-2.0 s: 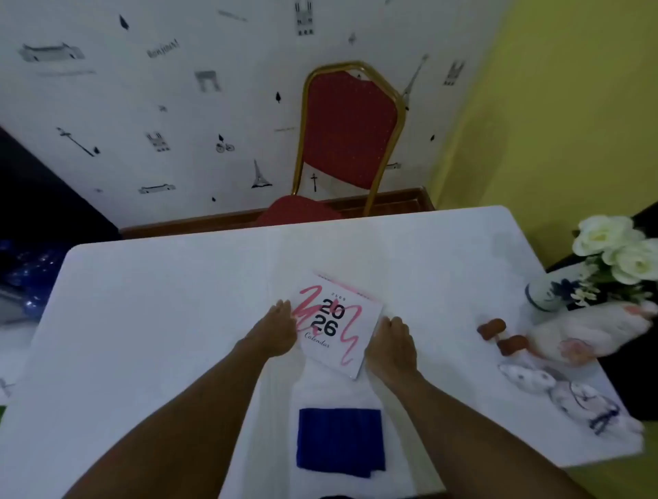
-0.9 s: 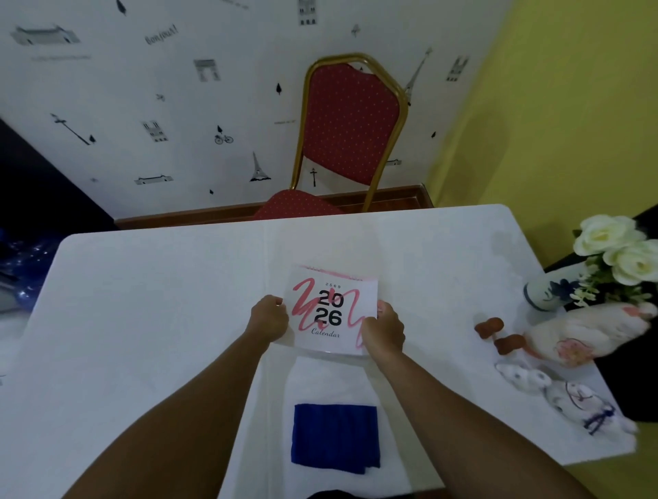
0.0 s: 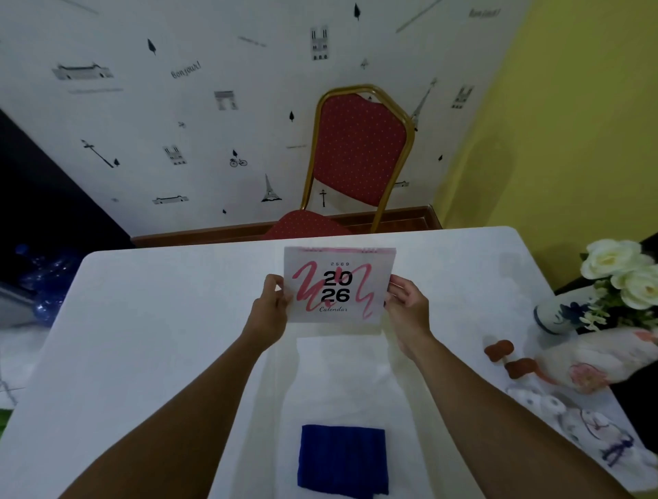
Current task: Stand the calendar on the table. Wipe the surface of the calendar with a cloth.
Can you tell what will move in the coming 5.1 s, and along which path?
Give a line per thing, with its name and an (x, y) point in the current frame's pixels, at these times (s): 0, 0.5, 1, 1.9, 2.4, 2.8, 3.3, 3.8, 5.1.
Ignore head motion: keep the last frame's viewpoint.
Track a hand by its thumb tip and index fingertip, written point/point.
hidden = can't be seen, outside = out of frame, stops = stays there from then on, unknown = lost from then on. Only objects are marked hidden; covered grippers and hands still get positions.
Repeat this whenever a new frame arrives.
white 2026 desk calendar: (338, 287) (333, 306) (334, 308) (334, 310) (334, 310) (334, 310) (334, 310) (334, 310) (335, 285)
folded blue cloth: (343, 461) (343, 461) (343, 461) (343, 461) (343, 461) (342, 464) (344, 452) (324, 421) (364, 353)
left hand: (286, 293)/(287, 288) (287, 314)/(288, 309) (292, 325)/(297, 316) (282, 357)/(282, 322) (296, 406)/(294, 368) (320, 471)/(322, 416) (316, 470)/(323, 421) (316, 430)/(314, 409) (292, 284)/(297, 285)
right hand: (383, 292)/(386, 276) (378, 324)/(371, 304) (373, 343)/(368, 318) (385, 348)/(377, 317) (378, 388)/(387, 356) (346, 476)/(338, 426) (362, 460)/(335, 433) (333, 428)/(327, 411) (368, 330)/(366, 338)

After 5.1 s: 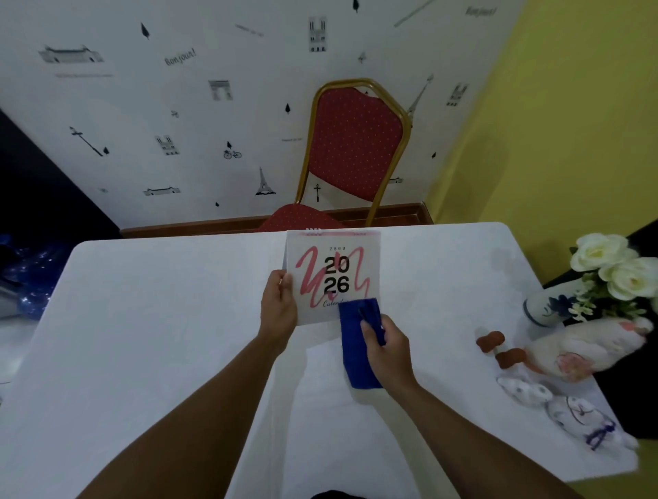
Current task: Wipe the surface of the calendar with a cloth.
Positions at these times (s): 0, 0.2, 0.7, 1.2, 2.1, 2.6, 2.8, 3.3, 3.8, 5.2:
white 2026 desk calendar: (333, 276) (333, 277) (355, 276) (367, 274) (363, 265) (359, 262) (352, 260) (351, 257) (348, 259) (368, 264)
folded blue cloth: (361, 343) (373, 306) (337, 264) (362, 258) (357, 270) (360, 281) (378, 279) (386, 282) (389, 288) (363, 272)
left hand: (292, 274)/(296, 276) (285, 271)/(293, 274) (303, 266)/(312, 266) (313, 258)/(321, 257) (309, 252)/(319, 252) (303, 250)/(312, 249) (299, 248)/(309, 249) (296, 249)/(307, 251) (294, 253)/(305, 254) (312, 252)/(322, 250)
right hand: (366, 320)/(363, 327) (379, 291)/(374, 290) (324, 285)/(329, 250) (344, 285)/(340, 247) (350, 294)/(331, 263) (359, 305)/(336, 278) (375, 299)/(354, 266) (389, 299)/(362, 275) (393, 303)/(369, 274) (352, 293)/(338, 261)

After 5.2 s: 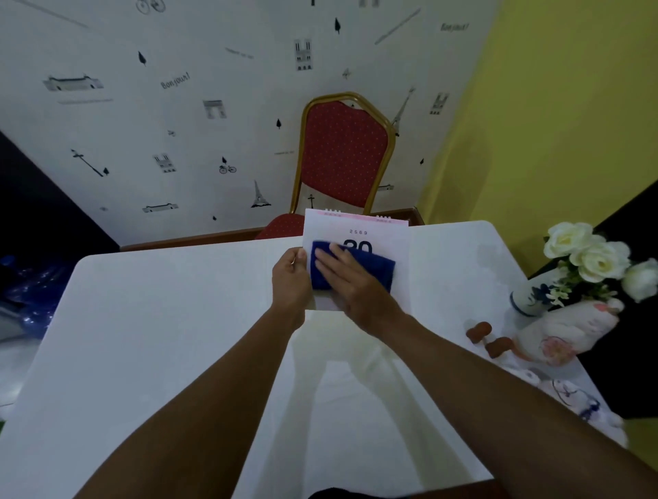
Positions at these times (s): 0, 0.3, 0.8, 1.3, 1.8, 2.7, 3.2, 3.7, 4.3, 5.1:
white 2026 desk calendar: (356, 261) (361, 271) (364, 266) (346, 242) (351, 245) (365, 258) (350, 269) (361, 266) (367, 268) (364, 250)
folded blue cloth: (352, 269) (370, 261) (363, 254) (375, 271) (378, 276) (375, 255) (361, 269) (367, 251) (352, 282) (365, 273)
left hand: (303, 252)/(311, 250) (309, 252)/(319, 254) (307, 248)/(316, 250) (286, 233)/(300, 235) (294, 237)/(304, 239) (310, 245)/(321, 246) (300, 258)/(308, 259) (310, 251)/(318, 253) (311, 252)/(324, 255) (306, 240)/(318, 243)
right hand: (341, 288)/(327, 259) (353, 283)/(347, 246) (344, 280)/(329, 249) (373, 287)/(349, 261) (370, 293)/(349, 268) (362, 277)/(346, 245) (373, 263)/(372, 236) (353, 276)/(364, 240) (351, 304)/(330, 277) (373, 285)/(347, 266)

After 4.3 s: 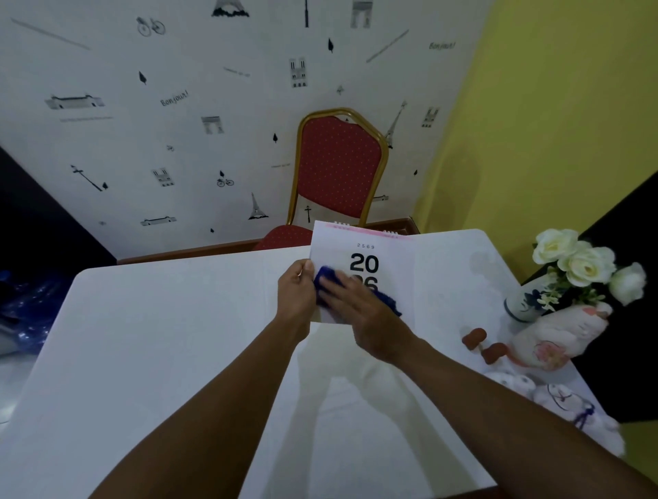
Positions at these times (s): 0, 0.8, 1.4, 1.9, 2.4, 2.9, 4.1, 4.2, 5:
white 2026 desk calendar: (362, 277) (359, 259) (351, 246) (347, 245) (356, 247) (355, 260) (357, 252) (356, 251) (357, 280)
folded blue cloth: (347, 290) (360, 281) (380, 274) (393, 261) (393, 225) (379, 238) (356, 293) (358, 286) (364, 258)
left hand: (308, 262)/(320, 264) (302, 250)/(314, 253) (294, 245)/(308, 247) (292, 245)/(307, 246) (299, 241)/(312, 244) (302, 248)/(313, 251) (298, 244)/(309, 246) (297, 244)/(309, 246) (303, 260)/(312, 262)
right hand: (347, 312)/(326, 286) (368, 293)/(342, 275) (392, 301)/(374, 268) (399, 286)/(381, 257) (400, 260)/(392, 223) (386, 267)/(374, 238) (369, 310)/(346, 288) (373, 304)/(349, 283) (372, 294)/(363, 258)

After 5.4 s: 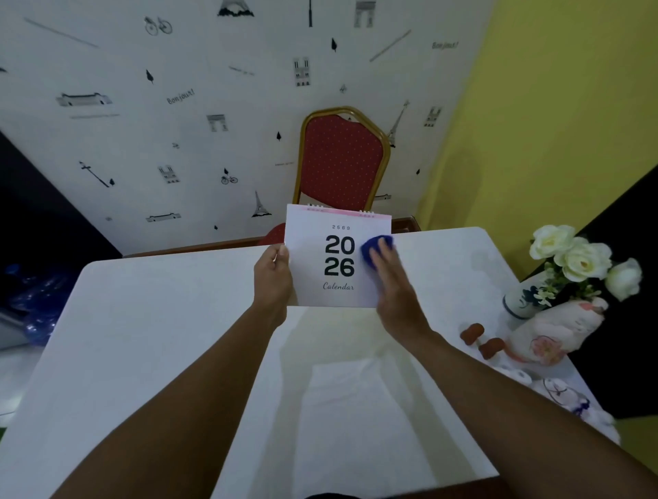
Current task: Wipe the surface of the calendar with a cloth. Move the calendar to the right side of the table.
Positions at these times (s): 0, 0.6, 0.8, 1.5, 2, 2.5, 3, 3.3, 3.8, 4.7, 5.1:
white 2026 desk calendar: (338, 258) (334, 273) (329, 286) (331, 307) (330, 309) (330, 309) (330, 309) (330, 309) (330, 309) (331, 308) (336, 304)
folded blue cloth: (378, 250) (385, 279) (380, 287) (380, 312) (385, 323) (346, 371) (334, 376) (339, 411) (341, 410) (341, 418) (341, 418)
left hand: (283, 246)/(294, 249) (281, 267)/(290, 264) (274, 287)/(283, 280) (279, 310)/(288, 303) (289, 326)/(279, 318) (335, 382)/(337, 348) (315, 380)/(314, 373) (319, 425)/(313, 408) (320, 423)/(330, 389) (295, 338)/(285, 310) (302, 329)/(299, 304)
right hand: (387, 283)/(377, 250) (386, 277)/(388, 254) (381, 290)/(384, 263) (381, 321)/(382, 290) (387, 329)/(393, 302) (341, 384)/(339, 361) (354, 387)/(341, 369) (358, 438)/(351, 414) (362, 424)/(350, 392) (374, 337)/(377, 303) (380, 336)/(382, 301)

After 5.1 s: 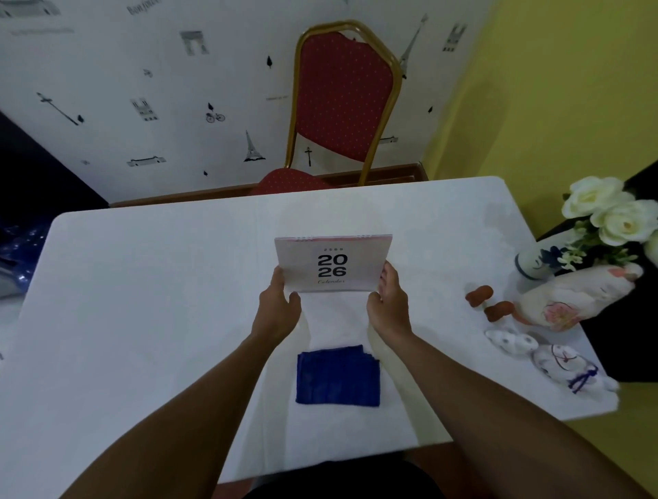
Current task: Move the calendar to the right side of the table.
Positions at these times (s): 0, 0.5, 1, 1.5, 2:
white 2026 desk calendar: (333, 264) (423, 232) (477, 227) (485, 239) (487, 240)
left hand: (295, 291)/(292, 265) (377, 245)/(378, 219) (430, 235)/(437, 213) (443, 244)/(448, 221) (450, 235)/(454, 208)
right hand: (380, 299)/(383, 261) (456, 278)/(469, 245) (504, 278)/(528, 248) (511, 288)/(531, 260) (509, 290)/(536, 262)

